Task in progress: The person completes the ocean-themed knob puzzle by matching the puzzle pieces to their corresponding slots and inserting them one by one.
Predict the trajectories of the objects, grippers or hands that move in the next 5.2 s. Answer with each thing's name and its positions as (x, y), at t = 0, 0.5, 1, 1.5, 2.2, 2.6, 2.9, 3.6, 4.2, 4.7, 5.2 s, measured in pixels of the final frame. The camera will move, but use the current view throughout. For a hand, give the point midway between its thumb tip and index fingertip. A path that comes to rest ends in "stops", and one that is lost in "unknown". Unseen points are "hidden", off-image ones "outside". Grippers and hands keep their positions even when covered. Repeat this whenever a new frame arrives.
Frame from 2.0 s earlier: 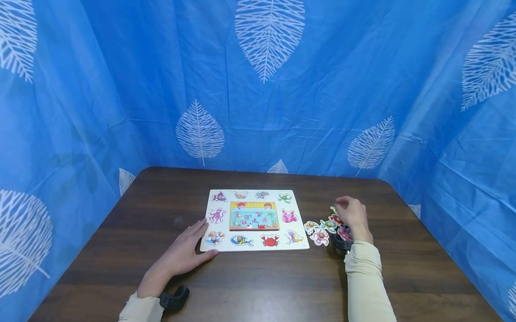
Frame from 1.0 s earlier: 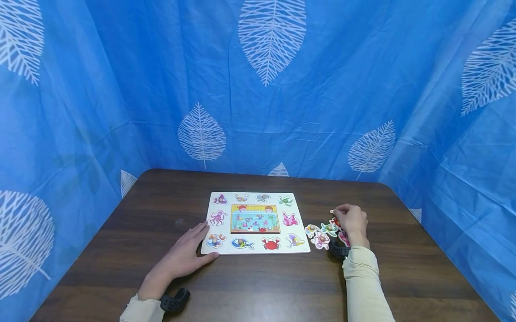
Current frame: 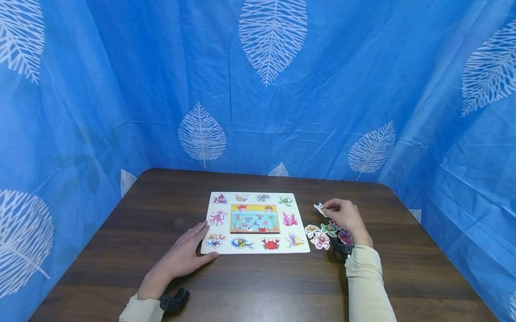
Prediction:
yellow and purple fish puzzle piece: (321, 209) (312, 211) (303, 219) (298, 232) (296, 239) stops
right hand: (326, 211) (319, 213) (308, 220) (303, 233) (302, 239) (300, 241) (299, 241) (301, 236) (310, 224) (311, 228) (311, 231)

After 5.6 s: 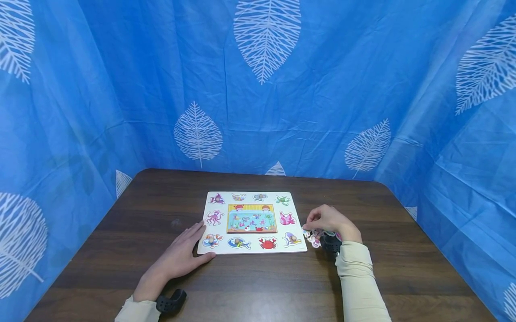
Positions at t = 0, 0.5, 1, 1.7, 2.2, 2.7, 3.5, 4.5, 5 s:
orange sea creature puzzle piece: (309, 229) (310, 229) (309, 224) (299, 215) (288, 213) (274, 208) (252, 200) (245, 199) (239, 197)
right hand: (308, 229) (308, 228) (307, 223) (303, 216) (291, 215) (277, 207) (253, 201) (245, 199) (240, 197)

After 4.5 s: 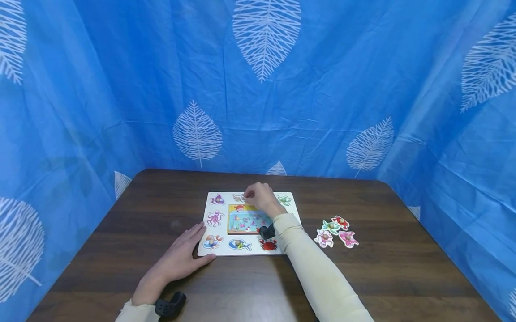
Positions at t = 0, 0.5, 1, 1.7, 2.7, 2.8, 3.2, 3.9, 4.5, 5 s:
right hand: (245, 199) (240, 198) (238, 197) (237, 198) (247, 195) (249, 195) (259, 199) (288, 194) (317, 201) (329, 222)

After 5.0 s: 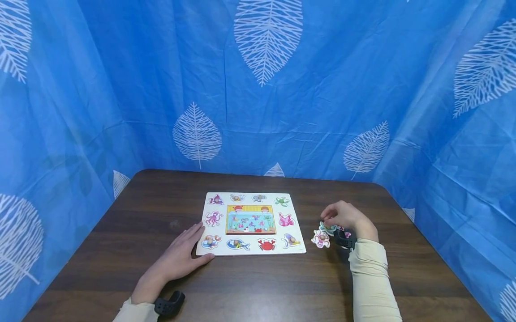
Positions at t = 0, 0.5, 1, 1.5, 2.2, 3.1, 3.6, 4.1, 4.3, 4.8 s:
green turtle puzzle piece: (327, 228) (326, 228) (324, 225) (321, 219) (312, 209) (291, 203) (284, 202) stops
right hand: (326, 223) (330, 229) (328, 228) (325, 220) (315, 208) (295, 201) (287, 201) (283, 200) stops

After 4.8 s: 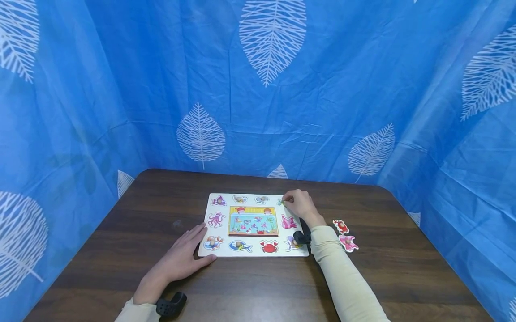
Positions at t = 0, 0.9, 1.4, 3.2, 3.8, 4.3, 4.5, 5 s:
red crab puzzle piece: (341, 227) (341, 227) hidden (340, 226) (338, 225) (335, 224) (331, 224) (322, 222)
right hand: (285, 203) (298, 200) (318, 204) (344, 228) (344, 227) (338, 225) (335, 225) (325, 222)

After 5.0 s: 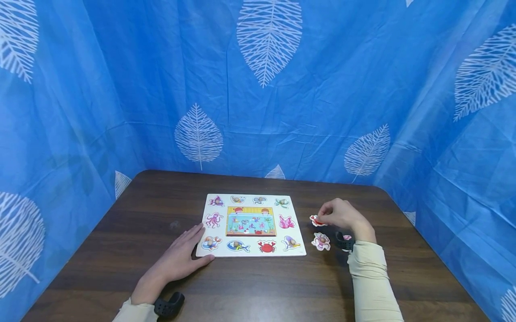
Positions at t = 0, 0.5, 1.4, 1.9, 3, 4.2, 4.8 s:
red crab puzzle piece: (318, 221) (306, 223) (281, 237) (268, 243) stops
right hand: (321, 221) (308, 224) (283, 237) (271, 244) (268, 248) (282, 237) (307, 232)

